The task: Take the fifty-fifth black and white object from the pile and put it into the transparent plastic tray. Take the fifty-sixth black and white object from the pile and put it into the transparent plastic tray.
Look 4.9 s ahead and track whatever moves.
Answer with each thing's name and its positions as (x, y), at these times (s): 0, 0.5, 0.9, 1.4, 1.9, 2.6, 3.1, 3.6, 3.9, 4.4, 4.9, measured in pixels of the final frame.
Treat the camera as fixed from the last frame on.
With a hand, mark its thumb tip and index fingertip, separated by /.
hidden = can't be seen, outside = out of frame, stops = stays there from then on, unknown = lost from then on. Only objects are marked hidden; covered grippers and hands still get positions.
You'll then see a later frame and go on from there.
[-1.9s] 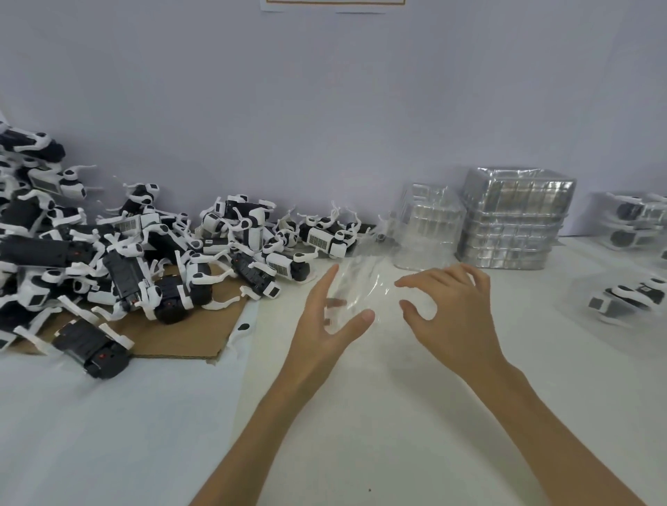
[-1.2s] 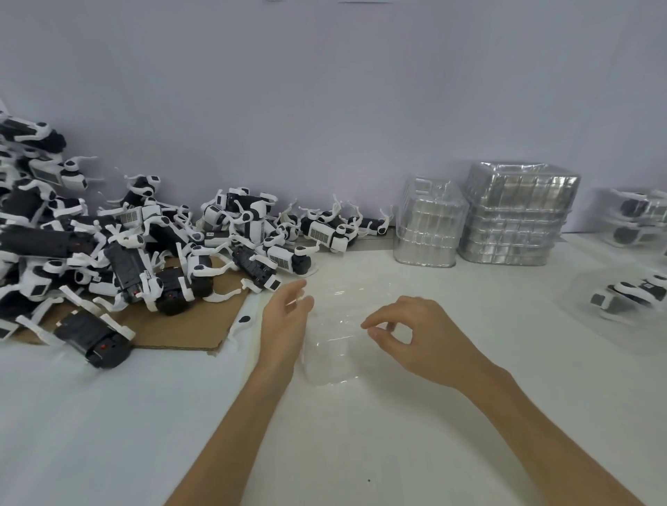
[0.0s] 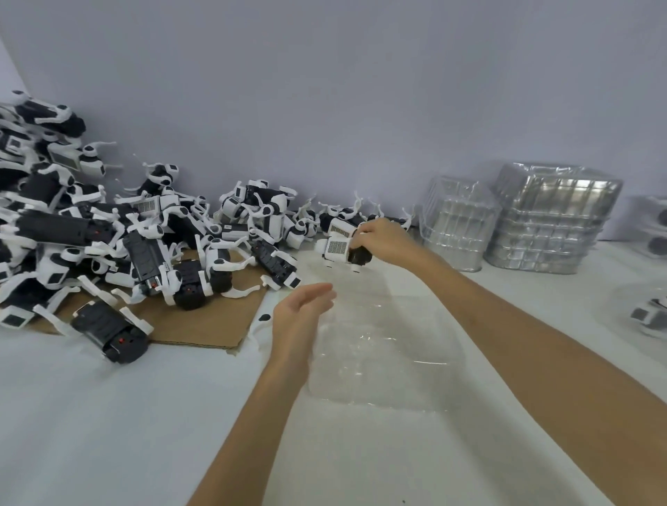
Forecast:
black and white robot dog toy: (345, 245) (405, 267) (403, 274) (452, 273) (405, 317) (401, 312) (408, 292) (403, 294) (405, 307) (419, 322) (443, 328)
transparent plastic tray: (380, 349) (417, 373) (417, 373) (414, 358) (408, 356) (406, 324) (413, 302) (407, 305) (409, 317) (415, 336) (469, 343)
left hand: (334, 299)/(334, 286) (367, 282)/(352, 233) (376, 279)/(357, 237) (357, 305)/(355, 293) (338, 294)/(346, 290) (342, 296)/(343, 267) (384, 305)/(349, 276) (379, 310)/(333, 272) (373, 296)/(349, 273) (355, 304)/(353, 290) (387, 330)/(399, 306)
right hand: (352, 244)/(354, 249) (437, 275)/(429, 273) (402, 297)/(415, 260) (465, 278)/(463, 271) (421, 311)/(420, 296) (436, 280)/(442, 265) (444, 287)/(455, 250) (436, 292)/(449, 260) (429, 293)/(434, 300) (448, 291)/(455, 260) (415, 308)/(423, 315)

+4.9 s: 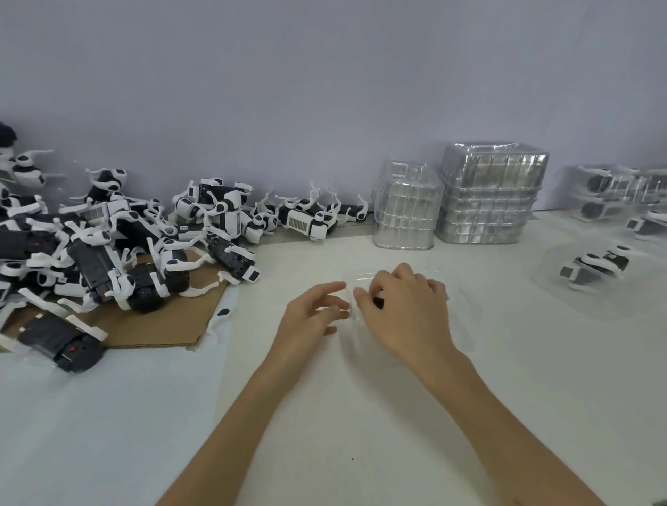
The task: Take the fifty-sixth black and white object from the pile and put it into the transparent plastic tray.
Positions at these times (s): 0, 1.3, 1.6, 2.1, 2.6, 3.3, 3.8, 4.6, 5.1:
black and white robot dog toy: (381, 300) (565, 268) (549, 265) stops
transparent plastic tray: (401, 311) (572, 278) (549, 277) stops
transparent plastic tray: hidden hidden hidden hidden hidden (367, 200) (330, 254) stops
bunch of nested transparent plastic trays: (409, 182) (409, 182) (409, 182) (403, 177) (401, 181) (367, 196) (328, 251) stops
left hand: (337, 310)/(346, 286) (298, 308)/(308, 290) (297, 309)/(309, 292) (332, 325)/(326, 298) (332, 325)/(326, 298) (313, 281)/(328, 285) (300, 264)/(309, 260) (340, 297)/(329, 294) (338, 300)/(340, 293)
right hand: (360, 286)/(371, 293) (503, 263)/(500, 257) (494, 272)/(497, 260) (382, 216)/(398, 176) (409, 209)/(393, 174) (366, 241)/(389, 179) (333, 316)/(346, 253) (349, 280)/(352, 264) (350, 284)/(355, 272)

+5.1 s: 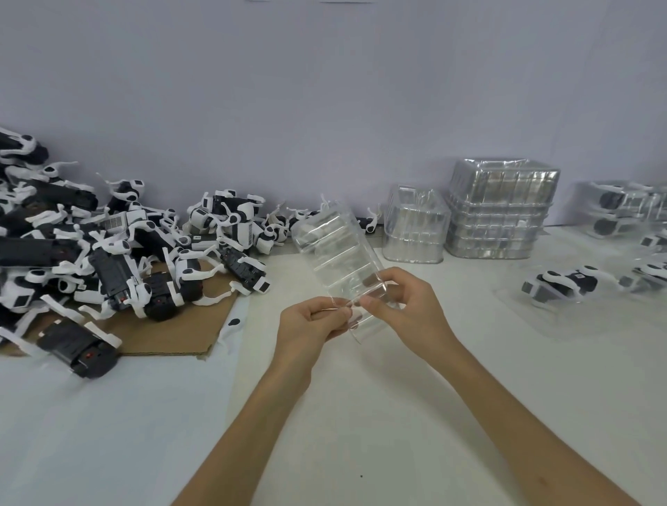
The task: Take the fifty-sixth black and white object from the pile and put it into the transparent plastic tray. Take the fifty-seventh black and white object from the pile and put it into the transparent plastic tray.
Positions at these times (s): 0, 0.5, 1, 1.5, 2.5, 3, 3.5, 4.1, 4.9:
transparent plastic tray: (342, 267) (340, 267) (297, 270) (349, 304) (345, 307) (346, 310) (341, 267) (375, 277) (344, 301)
bunch of nested transparent plastic trays: (340, 263) (340, 263) (436, 222) (443, 168) (417, 186) stops
left hand: (348, 314)/(351, 307) (351, 307)/(342, 315) (291, 287)/(302, 287) (315, 307)/(328, 304) (306, 320)/(301, 306) (330, 299)/(313, 278) (345, 318)/(307, 262) (360, 303)/(317, 256) (323, 290)/(285, 289)
right hand: (360, 298)/(366, 286) (366, 292)/(361, 286) (453, 251)/(446, 255) (444, 198)/(462, 175) (375, 282)/(364, 277) (378, 284)/(367, 304) (372, 291)/(371, 284) (383, 304)/(358, 281) (405, 266)/(398, 252)

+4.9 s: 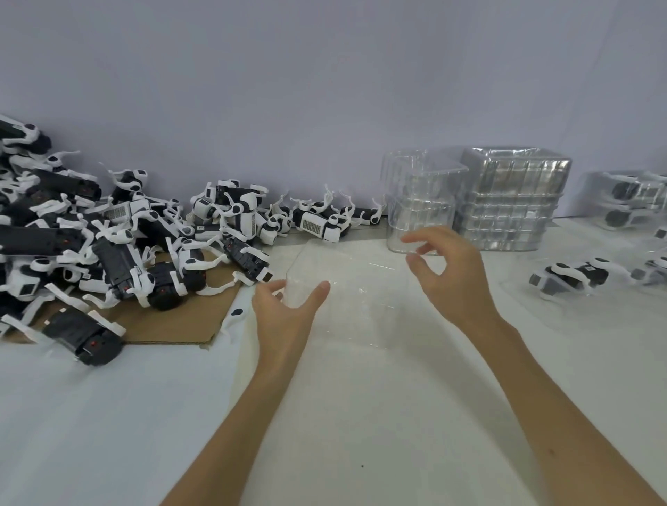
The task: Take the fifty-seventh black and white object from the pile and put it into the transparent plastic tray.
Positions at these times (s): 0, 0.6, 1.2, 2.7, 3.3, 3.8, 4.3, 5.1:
black and white robot dog toy: (246, 257) (246, 257) (246, 257) (447, 250) (354, 297) (360, 313) (350, 294) (343, 271)
transparent plastic tray: (347, 292) (351, 321) (331, 327) (353, 332) (359, 334) (362, 340) (352, 304) (344, 278)
left hand: (326, 281)/(288, 279) (298, 299)/(296, 276) (291, 298)/(291, 277) (302, 295)/(303, 279) (299, 300)/(304, 282) (311, 296)/(310, 280) (304, 286)/(290, 258) (327, 290)/(292, 267)
right hand: (409, 256)/(402, 242) (386, 279)/(375, 284) (253, 270)/(269, 265) (462, 232)/(436, 228) (362, 305)/(351, 282) (372, 313)/(357, 302) (397, 265)/(395, 272) (383, 266)/(393, 243)

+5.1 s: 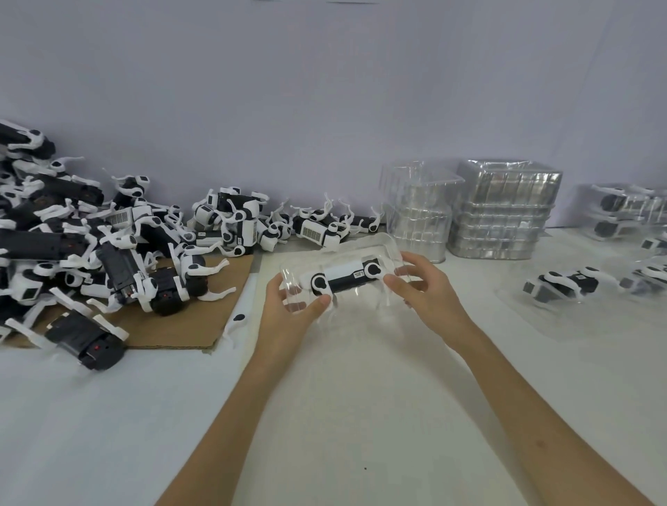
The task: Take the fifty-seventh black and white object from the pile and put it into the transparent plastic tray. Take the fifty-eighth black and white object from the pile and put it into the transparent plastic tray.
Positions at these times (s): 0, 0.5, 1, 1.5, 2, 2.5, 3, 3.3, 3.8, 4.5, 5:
black and white robot dog toy: (346, 278) (349, 279) (367, 289) (372, 294) (419, 295) (486, 293) (495, 289) (526, 286) (587, 284) (581, 283) (577, 283)
transparent plastic tray: (346, 285) (350, 287) (369, 299) (370, 307) (422, 307) (489, 305) (498, 304) (529, 301) (591, 297) (581, 296) (574, 296)
bunch of nested transparent plastic trays: (421, 186) (421, 186) (421, 186) (421, 186) (421, 186) (421, 186) (421, 186) (421, 186) (421, 186) (417, 184) (370, 221)
left hand: (329, 296)/(295, 274) (331, 294)/(291, 263) (317, 291)/(310, 281) (329, 300)/(330, 284) (337, 310)/(352, 298) (348, 323)/(364, 306) (348, 322)/(360, 305) (346, 321)/(359, 306) (347, 323)/(361, 310) (348, 327)/(363, 317) (326, 284)/(335, 278)
right hand: (384, 273)/(393, 251) (381, 280)/(387, 252) (397, 274)/(414, 264) (365, 296)/(358, 301) (343, 301)/(327, 279) (415, 296)/(396, 281) (399, 289)/(413, 270) (437, 281)/(451, 268) (503, 282)/(497, 275) (411, 184)/(421, 193) (379, 269)/(381, 257)

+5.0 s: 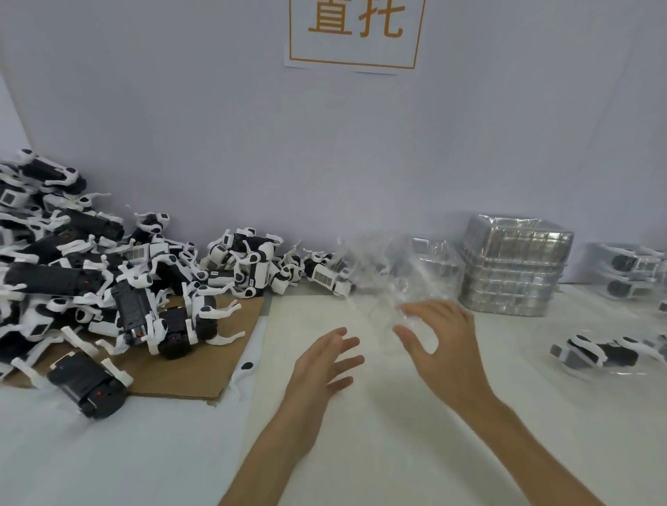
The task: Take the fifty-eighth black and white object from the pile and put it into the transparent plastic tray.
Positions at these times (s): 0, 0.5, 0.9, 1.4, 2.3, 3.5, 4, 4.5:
transparent plastic tray: (388, 280) (352, 318) (349, 321) (373, 307) (348, 334) (362, 352) (380, 370) (374, 403)
bunch of nested transparent plastic trays: (388, 274) (351, 314) (348, 317) (372, 301) (496, 221) (436, 246) stops
left hand: (342, 337)/(350, 330) (352, 349)/(357, 348) (355, 354)/(354, 360) (376, 363)/(394, 357) (314, 329)/(311, 338) (316, 344)/(312, 342) (284, 323)/(292, 324) (333, 347)/(328, 333)
right hand: (397, 326)/(398, 312) (388, 356)/(385, 345) (376, 358)/(380, 356) (373, 367)/(381, 358) (494, 255)/(513, 236) (381, 348)/(401, 328) (411, 348)/(401, 319) (367, 359)/(360, 351)

